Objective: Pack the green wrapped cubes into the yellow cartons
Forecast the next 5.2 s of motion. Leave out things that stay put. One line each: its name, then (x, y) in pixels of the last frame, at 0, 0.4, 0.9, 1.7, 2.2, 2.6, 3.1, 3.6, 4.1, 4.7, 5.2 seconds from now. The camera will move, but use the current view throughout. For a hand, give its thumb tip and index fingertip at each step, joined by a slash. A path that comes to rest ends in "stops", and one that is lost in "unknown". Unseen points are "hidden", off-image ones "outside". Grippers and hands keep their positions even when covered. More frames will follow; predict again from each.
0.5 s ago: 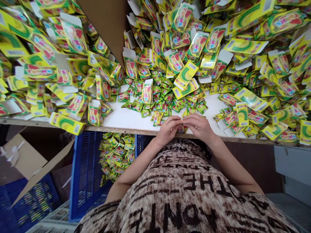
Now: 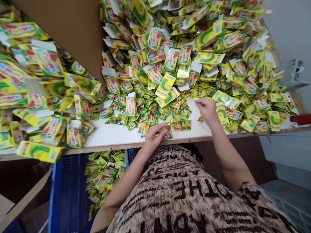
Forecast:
yellow carton: (167, 132) (114, 172) hidden hidden hidden hidden hidden hidden hidden hidden hidden
yellow carton: (131, 105) (131, 105) (131, 105) (131, 105) (118, 105) (131, 102) (172, 125) (173, 128) (170, 126) stops
bunch of green-yellow wrapped cubes: (182, 124) (182, 124) (183, 125) (181, 126) (178, 132) (181, 130) (179, 116) (174, 121) (172, 120) (171, 120) (171, 122)
left hand: (166, 131)/(167, 124) (123, 168)/(119, 167) (179, 131)/(181, 130) (185, 129)/(180, 126) (133, 103)/(121, 98) (131, 108)/(128, 100) (175, 128)/(170, 119) (179, 133)/(172, 124) (175, 130)/(168, 124) (174, 130)/(167, 125) (176, 132)/(168, 126)
right hand: (193, 104)/(192, 104) (189, 90)/(195, 92) (186, 121)/(189, 121) (184, 124)/(184, 124) (176, 132)/(176, 130) (178, 132)/(178, 129) (177, 117)/(177, 114) (176, 124)/(177, 126) (171, 122)/(170, 119) (174, 122)/(173, 123) (170, 123)/(171, 126)

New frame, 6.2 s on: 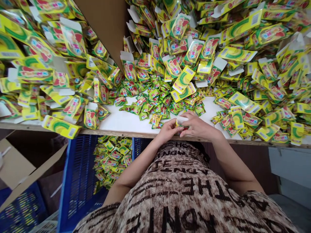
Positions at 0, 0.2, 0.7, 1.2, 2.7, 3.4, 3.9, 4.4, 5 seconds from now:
yellow carton: (182, 127) (182, 128) (182, 126) (183, 127) (120, 158) hidden hidden hidden hidden
yellow carton: (184, 79) (184, 79) (184, 79) (184, 79) (184, 79) (184, 79) (186, 76) (169, 121) (182, 125)
bunch of green-yellow wrapped cubes: hidden hidden hidden hidden hidden (202, 114) (202, 121) (197, 121) (202, 121)
left hand: (185, 128)/(183, 126) (181, 123)/(184, 125) (179, 120)/(179, 116) (183, 123)/(183, 120) (124, 159)/(125, 154) (175, 98)/(175, 97) (189, 88)/(185, 76) (173, 123)/(166, 116) (183, 128)/(182, 122)
right hand: (181, 133)/(181, 129) (188, 124)/(186, 119) (184, 118)/(182, 118) (186, 122)/(184, 120) unknown

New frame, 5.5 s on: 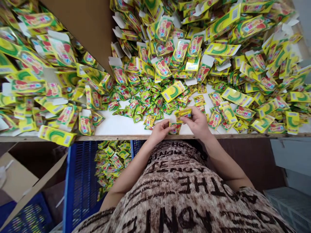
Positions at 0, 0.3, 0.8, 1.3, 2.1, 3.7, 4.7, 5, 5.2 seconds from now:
yellow carton: (173, 91) (173, 91) (173, 91) (173, 91) (173, 91) (173, 91) (173, 122) (172, 126) (172, 126)
bunch of green-yellow wrapped cubes: (184, 114) (178, 118) (176, 119) hidden hidden hidden hidden hidden hidden
bunch of green-yellow wrapped cubes: (199, 102) (199, 102) (199, 102) (199, 102) (199, 102) (202, 106) (178, 110) (174, 115) (173, 117)
left hand: (177, 128)/(177, 123) (178, 127)/(178, 124) (179, 129)/(178, 125) (174, 125)/(178, 125) (174, 121)/(174, 117) (136, 139)/(136, 134) (174, 121)/(173, 117) (171, 124)/(171, 121) (174, 124)/(172, 121)
right hand: (184, 117)/(184, 113) (179, 121)/(179, 121) (180, 121)/(177, 121) (183, 125)/(180, 122) (177, 121)/(177, 119) (199, 102)/(205, 104) (176, 110)/(176, 107) (175, 116)/(173, 117) (175, 119)/(174, 121)

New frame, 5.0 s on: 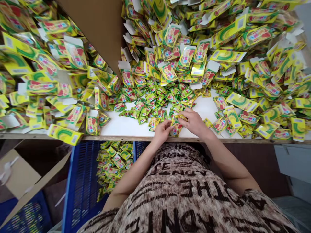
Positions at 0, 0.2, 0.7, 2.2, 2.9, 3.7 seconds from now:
right hand: (179, 118)/(177, 120) (179, 121)/(178, 123) (174, 127)/(175, 131) (183, 133)/(179, 131) (177, 125)/(175, 122) (177, 128)/(176, 126)

